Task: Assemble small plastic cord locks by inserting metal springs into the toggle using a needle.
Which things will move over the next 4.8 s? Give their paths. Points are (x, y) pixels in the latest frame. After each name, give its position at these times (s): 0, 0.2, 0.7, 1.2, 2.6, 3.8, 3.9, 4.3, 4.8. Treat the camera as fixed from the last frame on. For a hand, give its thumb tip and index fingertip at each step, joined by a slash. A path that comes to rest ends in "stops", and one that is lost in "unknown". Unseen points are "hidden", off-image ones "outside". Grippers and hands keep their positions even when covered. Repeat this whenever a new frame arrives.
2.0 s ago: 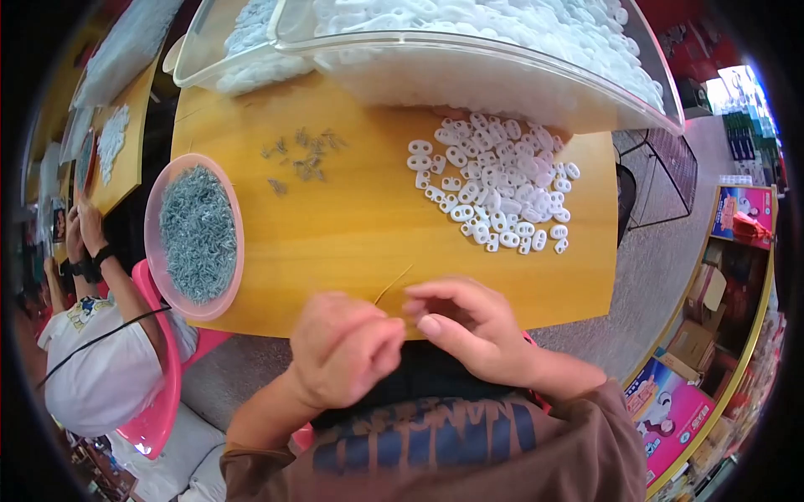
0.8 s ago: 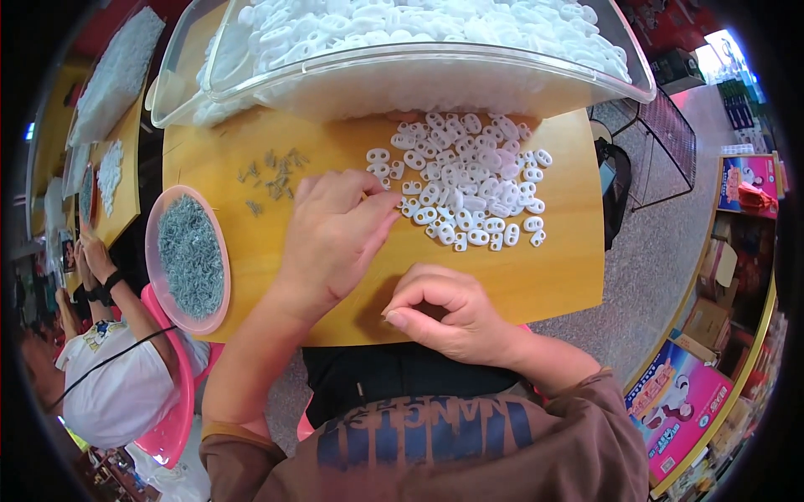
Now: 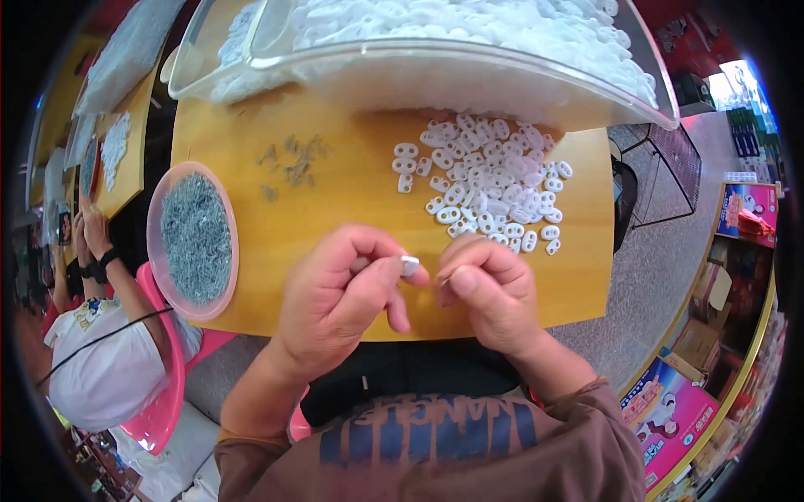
small white cord lock toggle: (408, 265) (392, 289) (380, 315) (384, 320) (337, 298) (354, 319) (355, 322) (363, 329) (372, 328)
small metal spring: (443, 281) (423, 278) (393, 310) (389, 313) (345, 293) (367, 313) (368, 315) (377, 324) (387, 322)
white oval cord lock housing: (498, 238) (498, 238) (498, 238) (498, 238) (498, 238) (504, 225) (512, 229) (425, 301) (398, 311)
left hand: (393, 264)/(400, 262) (368, 292)/(387, 268) (368, 323)/(352, 297) (374, 330)/(359, 310) (331, 303)/(321, 290) (342, 324)/(332, 304) (344, 327)/(335, 309) (353, 336)/(341, 314) (362, 335)/(354, 314)
right hand: (452, 278)/(443, 284) (443, 265)/(429, 277) (416, 294)/(403, 306) (406, 300)/(399, 309) (578, 243)/(574, 237) (515, 233)/(513, 222) (522, 234)/(520, 224) (444, 279)/(425, 272) (421, 302)/(397, 284)

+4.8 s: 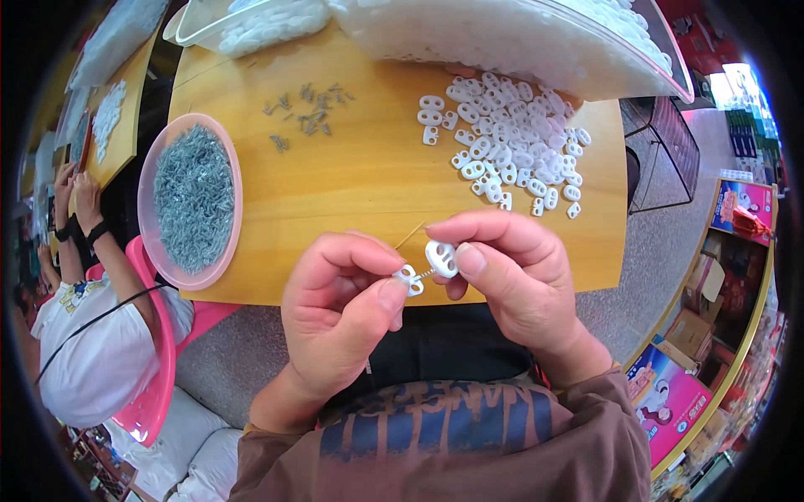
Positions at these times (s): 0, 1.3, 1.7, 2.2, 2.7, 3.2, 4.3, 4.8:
small white cord lock toggle: (408, 281) (415, 280) (417, 282) (418, 288) (417, 300) (418, 305) (416, 303) (406, 300)
white oval cord lock housing: (441, 259) (426, 269) (428, 272) (426, 271) (422, 283) (424, 293) (419, 291) (411, 288)
left hand: (396, 290)/(388, 264) (402, 287)/(392, 263) (402, 295)/(391, 265) (404, 304)/(396, 275) (407, 312)/(392, 266) (411, 320)/(397, 283) (410, 314)/(390, 279) (405, 321)/(381, 275)
right hand: (466, 250)/(436, 231) (447, 273)/(424, 249) (448, 279)/(421, 249) (445, 285)/(429, 259) (428, 315)/(414, 268) (428, 324)/(412, 278) (430, 317)/(408, 270) (434, 306)/(403, 268)

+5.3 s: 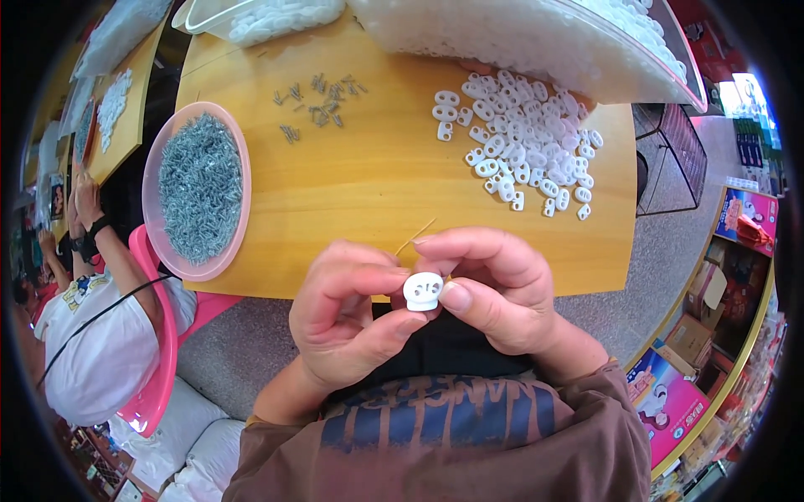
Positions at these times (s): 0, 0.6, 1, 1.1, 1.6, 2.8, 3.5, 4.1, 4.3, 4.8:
small white cord lock toggle: (422, 304) (424, 297) (419, 293) (420, 289) (391, 229) hidden hidden hidden hidden hidden
white oval cord lock housing: (423, 289) (427, 283) (422, 282) (423, 279) (394, 219) hidden hidden hidden hidden hidden
small white cord lock toggle: (465, 117) (465, 117) (465, 117) (465, 117) (465, 117) (465, 117) (465, 117) (462, 107) (461, 103) (404, 274)
left hand: (419, 325)/(395, 278) (427, 309)/(414, 255) (417, 300)/(411, 253) (416, 299)/(411, 255) (375, 220)/(376, 195) (415, 181)/(418, 159) (437, 132)/(440, 110) (462, 122)/(461, 120) (440, 123)/(444, 120) (366, 274)/(390, 260)
right hand: (450, 295)/(420, 240) (449, 297)/(436, 260) (435, 310)/(433, 276) (434, 310)/(432, 279) (435, 266)/(429, 232) (394, 305)/(385, 292) (389, 309)/(399, 297) (392, 304)/(392, 292) (395, 297)/(394, 285) (422, 275)/(404, 251)

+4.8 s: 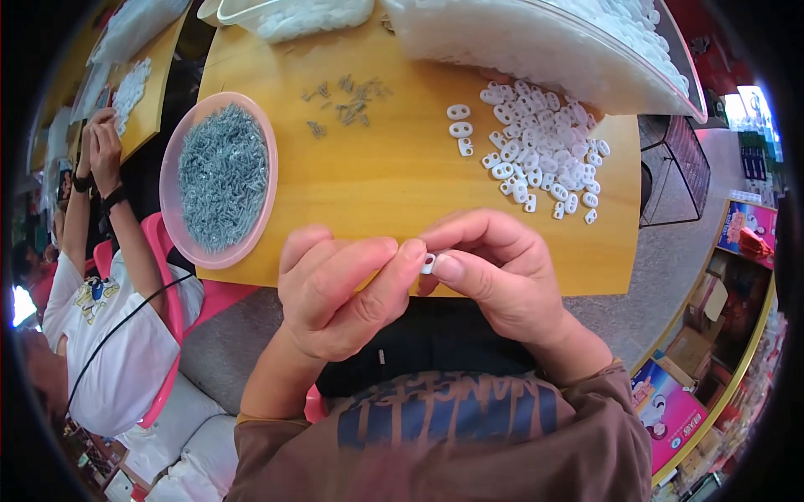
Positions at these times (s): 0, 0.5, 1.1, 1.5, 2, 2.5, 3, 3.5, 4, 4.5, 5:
small white cord lock toggle: (428, 264) (397, 291) (387, 286) (339, 263) (338, 252) (336, 261) (335, 266) (336, 266) (340, 266) (344, 265) (345, 253)
small metal spring: hidden hidden hidden hidden hidden hidden (384, 93) (380, 115) (378, 114) (367, 136) (356, 162)
small metal spring: hidden hidden hidden hidden (365, 118) (382, 125) stops
left hand: (390, 264)/(417, 249) (388, 298)/(390, 274) (388, 301)/(382, 280) (330, 266)/(334, 259) (332, 256)/(332, 251) (334, 265)/(332, 260) (333, 272)/(330, 262) (334, 272)/(331, 262) unknown
right hand: (445, 264)/(429, 242) (415, 288)/(410, 272) (405, 296)/(413, 272) (411, 189)/(406, 167) (397, 152)/(380, 125) (408, 135)/(398, 116) (419, 120)/(402, 92) (419, 119)/(410, 100) (398, 130)/(387, 110) (383, 185)/(367, 164) (380, 196)/(378, 184)

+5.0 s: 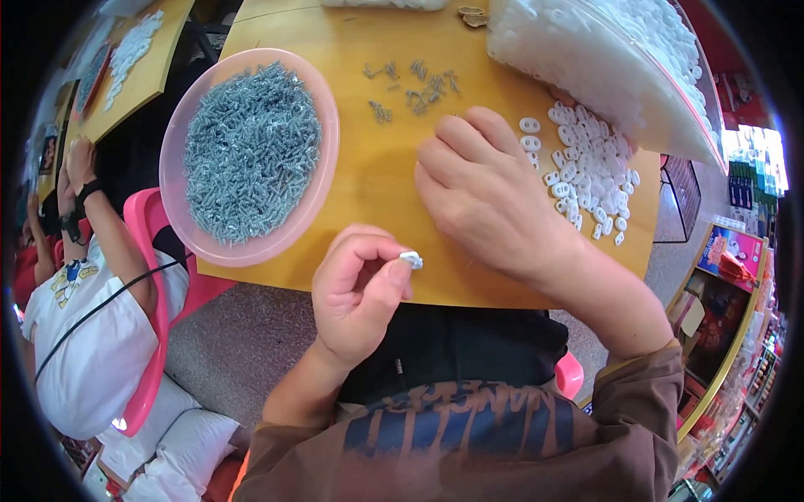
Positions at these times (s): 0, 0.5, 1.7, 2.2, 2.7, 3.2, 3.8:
small white cord lock toggle: (411, 260) (396, 250) hidden hidden (429, 276) stops
small metal spring: (428, 157) (416, 188) (452, 274) (452, 277) (449, 268) (446, 280) (442, 266)
right hand: (447, 199)/(447, 186) (436, 196)/(445, 198) (479, 264)/(462, 272) (474, 268)/(457, 270) (477, 261)/(455, 266) (468, 274)/(453, 266) (464, 261)/(451, 254)

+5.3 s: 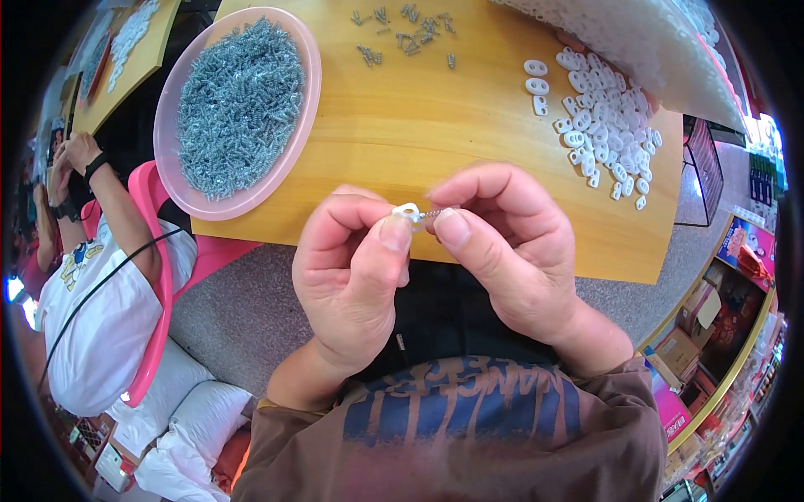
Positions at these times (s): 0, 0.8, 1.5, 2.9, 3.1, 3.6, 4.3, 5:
small white cord lock toggle: hidden (415, 220) (412, 212) (424, 226) (439, 233) (447, 240) (438, 236) hidden
white oval cord lock housing: (538, 85) (538, 85) (538, 85) (538, 168) (522, 198) (501, 232) (482, 234) (479, 243)
small metal spring: (430, 215) (428, 221) hidden (447, 228) (464, 235) (470, 240) (458, 236) hidden
right hand: (447, 225)/(440, 198) (444, 224)/(437, 215) (437, 221)/(436, 212) (566, 139)/(519, 120) (551, 177)/(497, 158) (538, 215)/(479, 195) (493, 235)/(469, 201) (490, 237)/(471, 208)

